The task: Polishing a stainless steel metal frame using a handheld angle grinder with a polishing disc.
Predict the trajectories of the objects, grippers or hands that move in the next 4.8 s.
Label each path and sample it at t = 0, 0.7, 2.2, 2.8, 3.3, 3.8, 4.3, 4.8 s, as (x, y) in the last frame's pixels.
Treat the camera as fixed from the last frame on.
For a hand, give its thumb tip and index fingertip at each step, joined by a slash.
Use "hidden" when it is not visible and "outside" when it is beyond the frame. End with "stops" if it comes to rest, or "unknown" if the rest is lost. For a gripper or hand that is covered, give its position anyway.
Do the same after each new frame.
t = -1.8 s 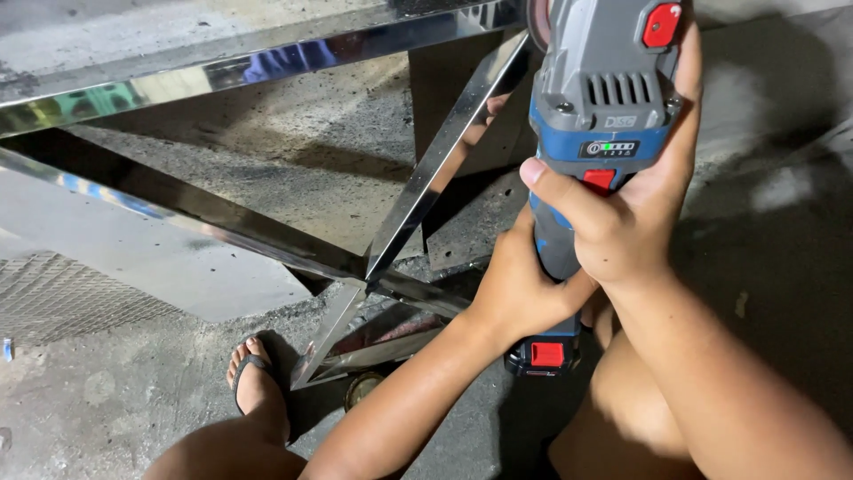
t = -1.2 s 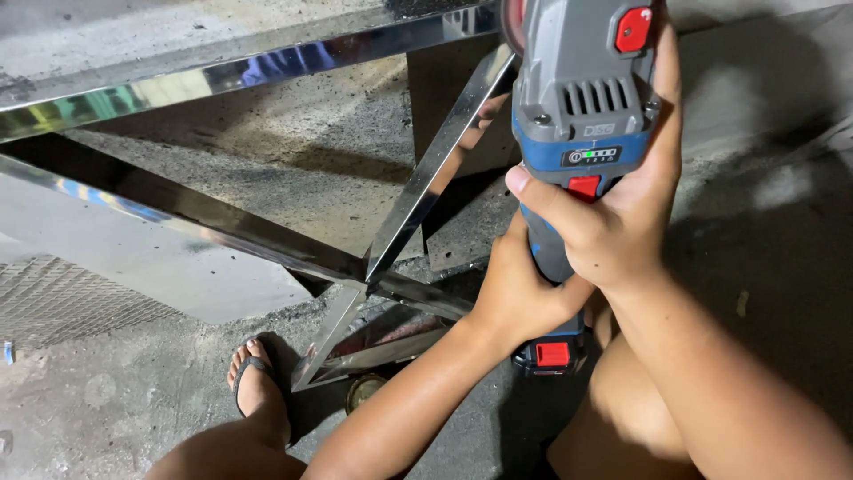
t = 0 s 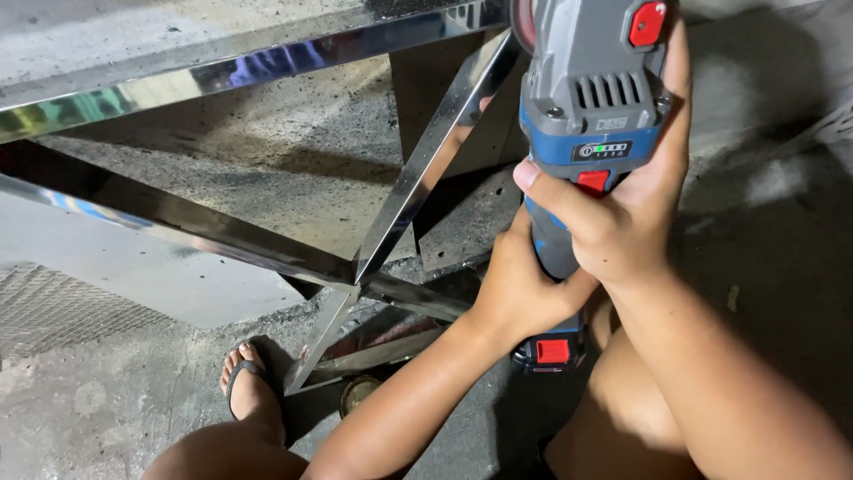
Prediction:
blue and gray cordless angle grinder: (589, 173) (585, 181) (576, 187) (569, 192) (536, 202) (563, 198) (536, 205) (527, 209)
left hand: (597, 261)/(568, 225) (590, 268)/(570, 226) (583, 274)/(564, 228) (578, 277)/(555, 229) (560, 267)/(545, 224) (573, 275)/(554, 228) (561, 268)/(548, 218) (554, 270)/(538, 219)
right hand: (529, 163)/(669, 20) (521, 165)/(684, 33) (517, 164)/(714, 48) (514, 169)/(692, 54) (477, 187)/(637, 51) (507, 181)/(675, 55) (482, 188)/(640, 53) (472, 196)/(618, 59)

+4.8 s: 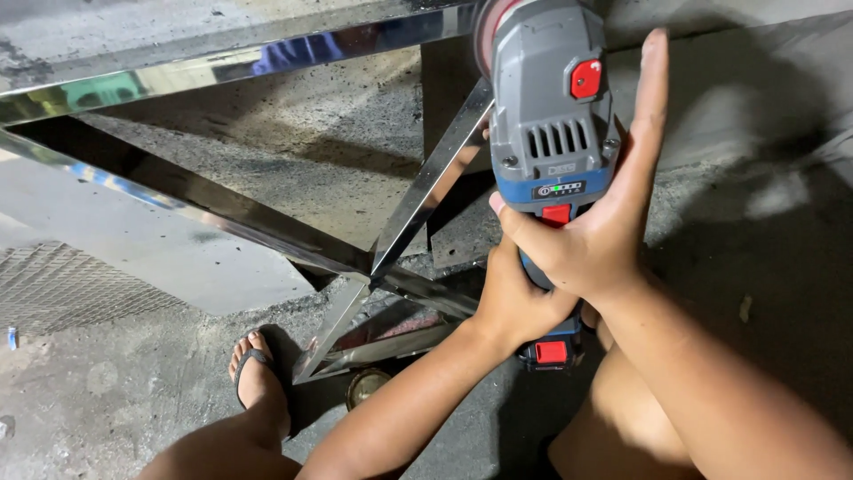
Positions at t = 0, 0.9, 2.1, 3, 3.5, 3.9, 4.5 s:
blue and gray cordless angle grinder: (554, 204) (597, 201) (582, 209) (576, 209) (563, 206) (582, 196) (663, 159)
left hand: (576, 267)/(562, 216) (603, 280)/(583, 231) (603, 291)/(581, 247) (596, 284)/(577, 240) (589, 274)/(571, 226) (594, 277)/(567, 233) (629, 264)/(611, 209)
right hand: (502, 188)/(660, 55) (547, 179)/(721, 63) (538, 196)/(705, 65) (527, 196)/(684, 65) (508, 192)/(667, 58) (531, 183)/(696, 44) (605, 131)/(833, 21)

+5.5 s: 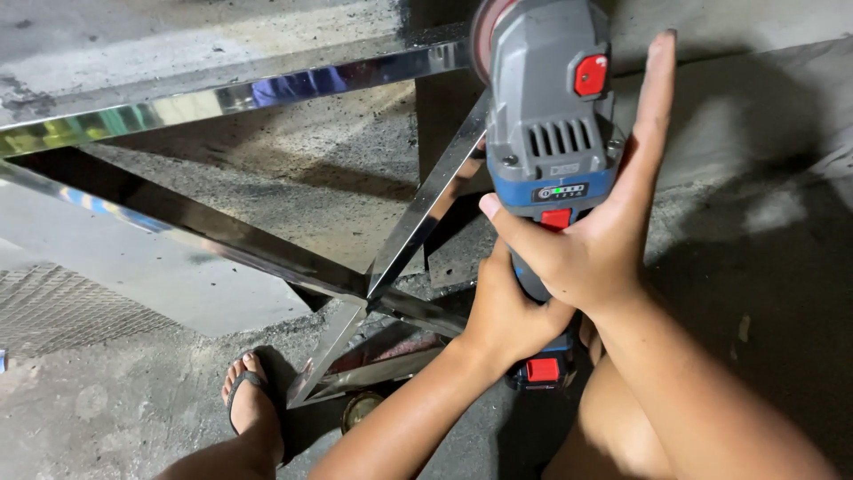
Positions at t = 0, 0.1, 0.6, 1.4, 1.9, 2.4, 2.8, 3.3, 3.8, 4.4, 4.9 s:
blue and gray cordless angle grinder: (554, 208) (561, 206) (547, 205) (554, 205) (549, 215) (552, 220) (540, 225) (566, 222) (532, 227) (583, 224) (578, 224)
left hand: (570, 280)/(549, 234) (573, 283)/(551, 235) (562, 280)/(541, 237) (569, 284)/(547, 245) (570, 288)/(545, 245) (570, 290)/(551, 246) (566, 286)/(559, 241) (581, 297)/(559, 253) (564, 286)/(554, 249) (590, 300)/(568, 246) (591, 298)/(571, 243)
right hand: (496, 190)/(665, 55) (501, 189)/(674, 57) (486, 184)/(654, 53) (495, 184)/(664, 55) (492, 201)/(644, 66) (499, 203)/(654, 76) (482, 210)/(625, 73) (511, 202)/(678, 81) (471, 211)/(621, 76) (530, 201)/(708, 89) (529, 201)/(696, 91)

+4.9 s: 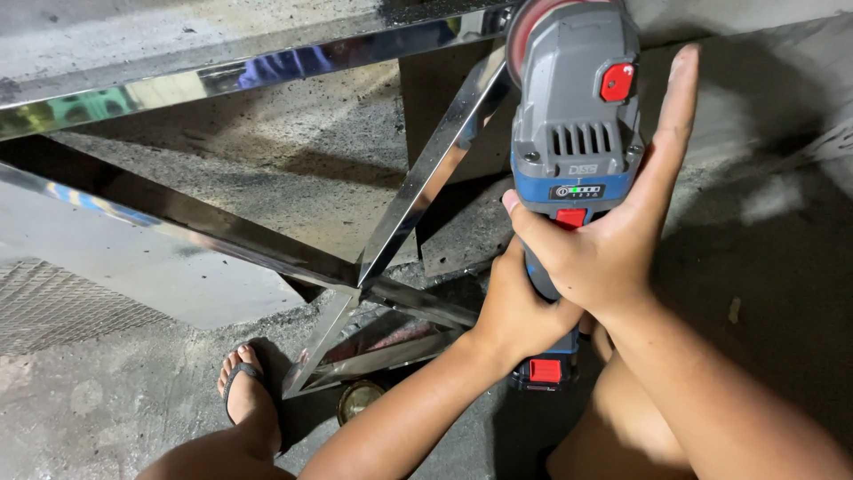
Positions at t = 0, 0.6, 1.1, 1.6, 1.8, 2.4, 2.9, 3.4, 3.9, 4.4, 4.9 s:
blue and gray cordless angle grinder: (570, 208) (544, 210) (550, 207) (531, 210) (547, 207) (527, 206) (554, 198) (539, 209) (541, 211) (552, 205) (551, 199)
left hand: (584, 283)/(564, 228) (566, 275)/(553, 227) (571, 277)/(558, 229) (559, 274)/(548, 225) (566, 274)/(554, 228) (553, 271)/(541, 221) (569, 276)/(547, 233) (564, 275)/(551, 229) (563, 277)/(549, 227) (570, 276)/(547, 234) (562, 272)/(540, 227)
right hand: (520, 185)/(690, 68) (490, 193)/(642, 56) (494, 187)/(653, 61) (471, 193)/(623, 55) (485, 187)/(649, 60) (465, 189)/(624, 48) (492, 180)/(658, 54) (482, 191)/(638, 59) (481, 195)/(632, 62) (489, 188)/(653, 57) (484, 185)/(649, 48)

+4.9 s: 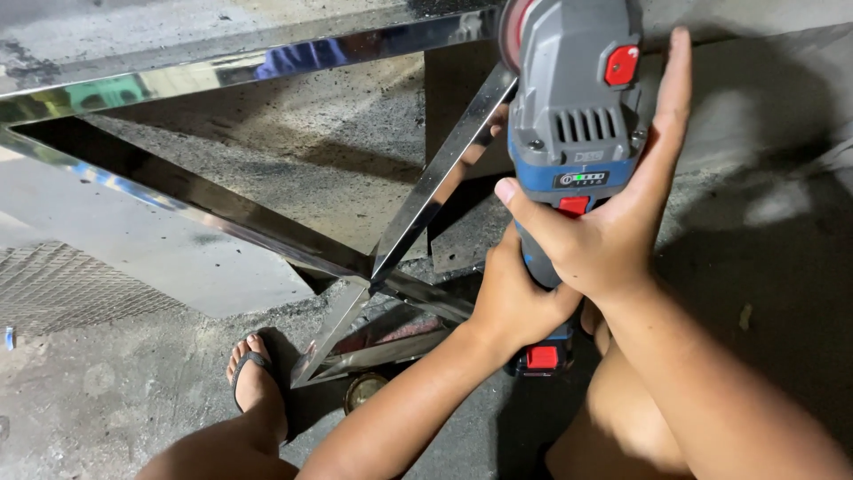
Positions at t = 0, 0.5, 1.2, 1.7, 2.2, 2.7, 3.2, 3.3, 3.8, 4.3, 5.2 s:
blue and gray cordless angle grinder: (572, 195) (563, 199) (575, 199) (592, 195) (659, 188) (631, 179) (606, 195) (602, 198) (594, 208) (606, 198) (579, 198)
left hand: (579, 269)/(557, 224) (579, 273)/(558, 228) (584, 277)/(566, 231) (589, 280)/(573, 233) (609, 287)/(577, 242) (601, 275)/(580, 228) (611, 268)/(591, 230) (612, 270)/(593, 229) (610, 273)/(595, 230) (613, 273)/(595, 233) (600, 263)/(586, 226)
right hand: (507, 179)/(681, 44) (502, 182)/(677, 52) (517, 176)/(697, 60) (530, 171)/(720, 66) (590, 179)/(634, 130) (566, 172)/(586, 158) (547, 192)/(565, 167) (544, 194)/(564, 172) (538, 202)/(573, 203) (549, 193)/(567, 173) (521, 194)/(553, 168)

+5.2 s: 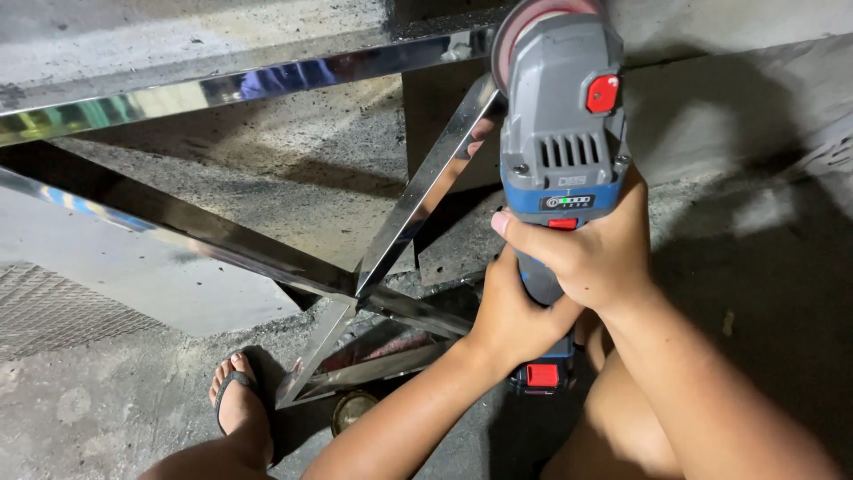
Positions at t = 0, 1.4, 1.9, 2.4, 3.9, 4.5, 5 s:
blue and gray cordless angle grinder: (560, 215) (580, 192) (609, 177) (623, 163) (568, 155) (597, 161) (533, 171)
left hand: (582, 279)/(568, 242) (585, 273)/(556, 244) (602, 272)/(580, 246) (610, 275)/(587, 231) (642, 345)/(601, 233) (639, 330)/(607, 257) (599, 296)/(563, 234)
right hand: (502, 212)/(533, 186) (517, 195)/(534, 166) (541, 175)/(565, 157) (548, 163)/(567, 149) (484, 143)/(510, 122) (515, 143)/(546, 98) (458, 170)/(499, 68)

